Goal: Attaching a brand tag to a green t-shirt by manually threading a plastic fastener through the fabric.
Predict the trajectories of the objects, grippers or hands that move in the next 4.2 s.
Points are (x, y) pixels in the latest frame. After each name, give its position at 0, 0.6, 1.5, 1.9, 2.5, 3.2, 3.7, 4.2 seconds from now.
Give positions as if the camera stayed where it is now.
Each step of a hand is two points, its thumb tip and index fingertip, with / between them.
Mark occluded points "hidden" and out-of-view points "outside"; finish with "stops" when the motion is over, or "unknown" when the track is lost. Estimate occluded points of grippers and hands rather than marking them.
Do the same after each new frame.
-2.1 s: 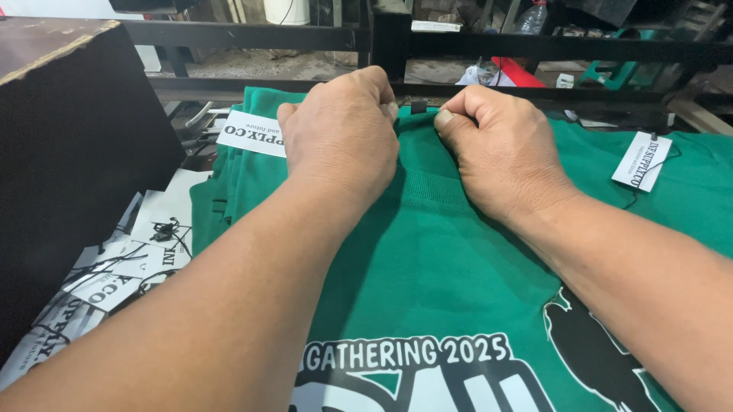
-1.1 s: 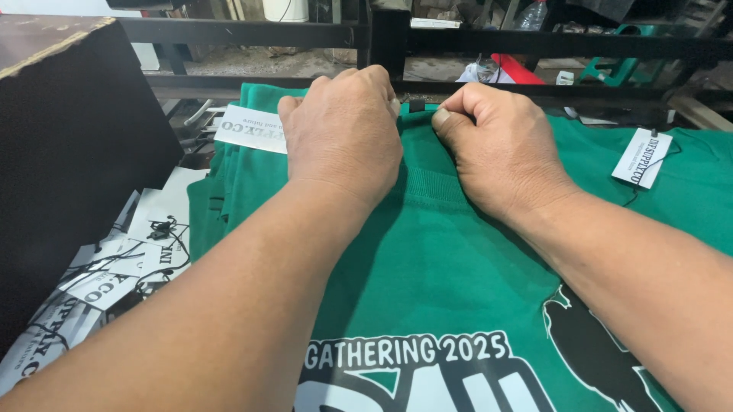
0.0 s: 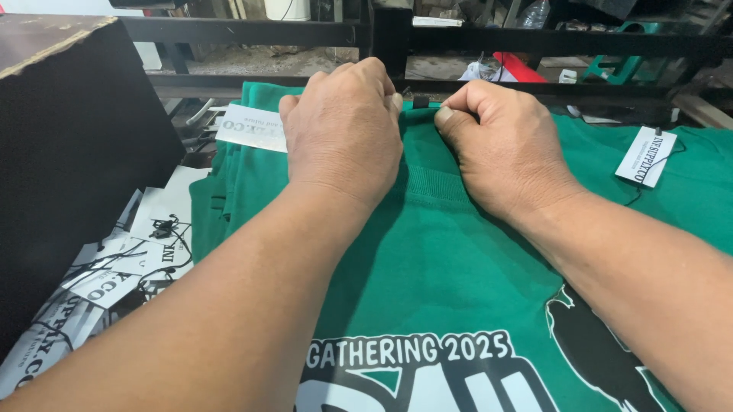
left hand: (385, 97)/(386, 114) (380, 103)/(389, 119) (374, 103)/(385, 123) (363, 119)/(395, 122) (386, 102)/(396, 123) (395, 102)/(398, 125) (393, 99)/(390, 122) (383, 95)/(385, 124)

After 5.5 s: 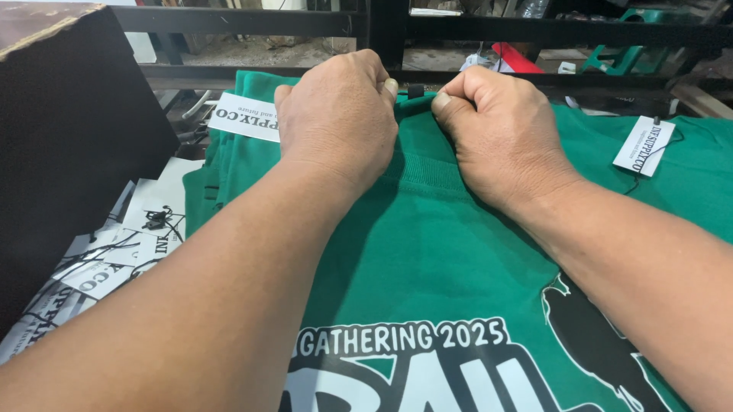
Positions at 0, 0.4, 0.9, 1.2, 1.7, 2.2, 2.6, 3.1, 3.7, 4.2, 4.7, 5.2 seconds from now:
left hand: (383, 84)/(384, 110) (385, 84)/(383, 111) (381, 83)/(382, 108) (380, 83)/(381, 109) (382, 81)/(382, 107) (389, 84)/(387, 109) (394, 89)/(392, 111) (400, 84)/(390, 115) (368, 97)/(384, 105) (380, 79)/(377, 96) (378, 81)/(379, 98) (408, 72)/(400, 86)
right hand: (441, 100)/(439, 117) (441, 101)/(439, 118) (441, 99)/(437, 115) (440, 99)/(438, 116) (439, 100)/(437, 117) (437, 103)/(433, 117) (433, 105)/(426, 116) (431, 105)/(425, 117) (435, 105)/(428, 116) (435, 104)/(428, 115) (436, 106)/(429, 116) (424, 99)/(424, 77)

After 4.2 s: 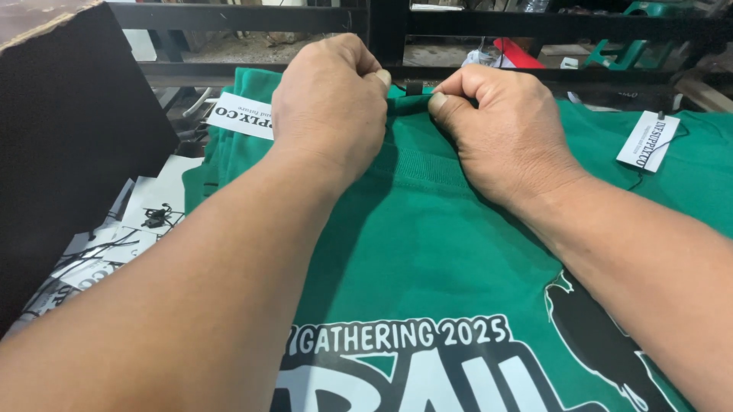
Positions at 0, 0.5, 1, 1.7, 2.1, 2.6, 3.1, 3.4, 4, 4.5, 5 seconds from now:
white brand tag with black string fastener: (243, 117) (243, 117) (248, 111) (254, 107) (256, 106) (253, 105) (250, 112) stops
left hand: (380, 74)/(377, 91) (378, 76)/(379, 93) (409, 66)/(401, 80) (413, 72)/(409, 85) (418, 78)/(408, 87) (392, 78)/(383, 94) (347, 117)/(382, 106) (361, 97)/(386, 106) (344, 127)/(376, 107) stops
right hand: (436, 99)/(429, 110) (437, 100)/(430, 111) (424, 93)/(425, 71) (425, 84)/(423, 93) (426, 84)/(421, 88) (433, 105)/(431, 111) (433, 99)/(428, 107) stops

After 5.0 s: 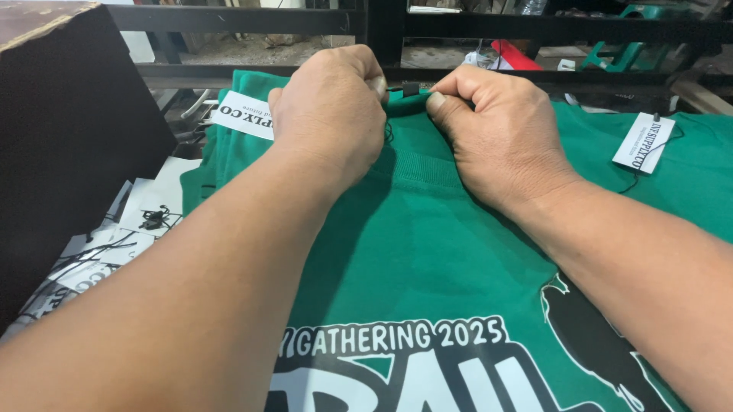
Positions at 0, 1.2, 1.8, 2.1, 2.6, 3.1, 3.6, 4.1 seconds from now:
white brand tag with black string fastener: (244, 114) (247, 115) (247, 114) (245, 113) (254, 105) (260, 103) (246, 111) (245, 114)
left hand: (341, 124)/(374, 109) (389, 87)/(388, 111) (386, 88)/(388, 106) (395, 71)/(393, 90) (414, 91)/(408, 91) (413, 88)/(408, 97) (363, 62)/(365, 76) (380, 80)/(376, 100)
right hand: (433, 100)/(424, 109) (430, 101)/(418, 108) (424, 103)/(420, 97) (419, 89)/(429, 56) (424, 85)/(428, 99) (433, 83)/(432, 100) (421, 107)/(427, 90) (423, 107)/(420, 116)

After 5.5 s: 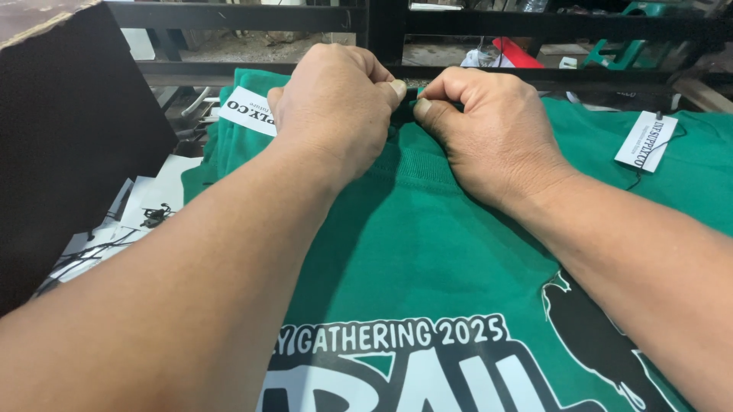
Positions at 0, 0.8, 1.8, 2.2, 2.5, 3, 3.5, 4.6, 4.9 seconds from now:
left hand: (397, 86)/(398, 106) (398, 89)/(396, 106) (387, 80)/(388, 99) (384, 76)/(382, 98) (384, 79)/(382, 101) (384, 81)/(381, 100) (384, 80)/(386, 101) (388, 84)/(388, 102) (391, 84)/(396, 105)

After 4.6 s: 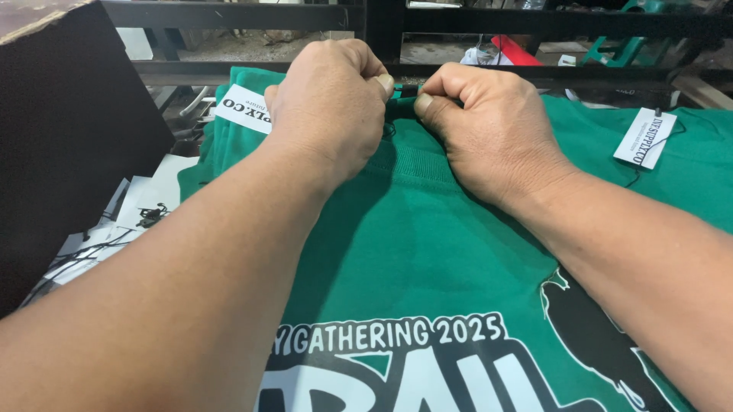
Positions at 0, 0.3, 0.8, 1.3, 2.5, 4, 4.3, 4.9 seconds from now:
left hand: (384, 81)/(385, 99) (388, 81)/(393, 102) (395, 83)/(397, 100) (371, 70)/(372, 89) (369, 73)/(373, 94) (382, 77)/(384, 100) (382, 75)/(377, 98) (381, 80)/(383, 101)
right hand: (420, 102)/(418, 118) (418, 100)/(417, 119) (415, 103)/(414, 119) (419, 75)/(414, 68) (418, 110)/(413, 89) (424, 94)/(423, 110) stops

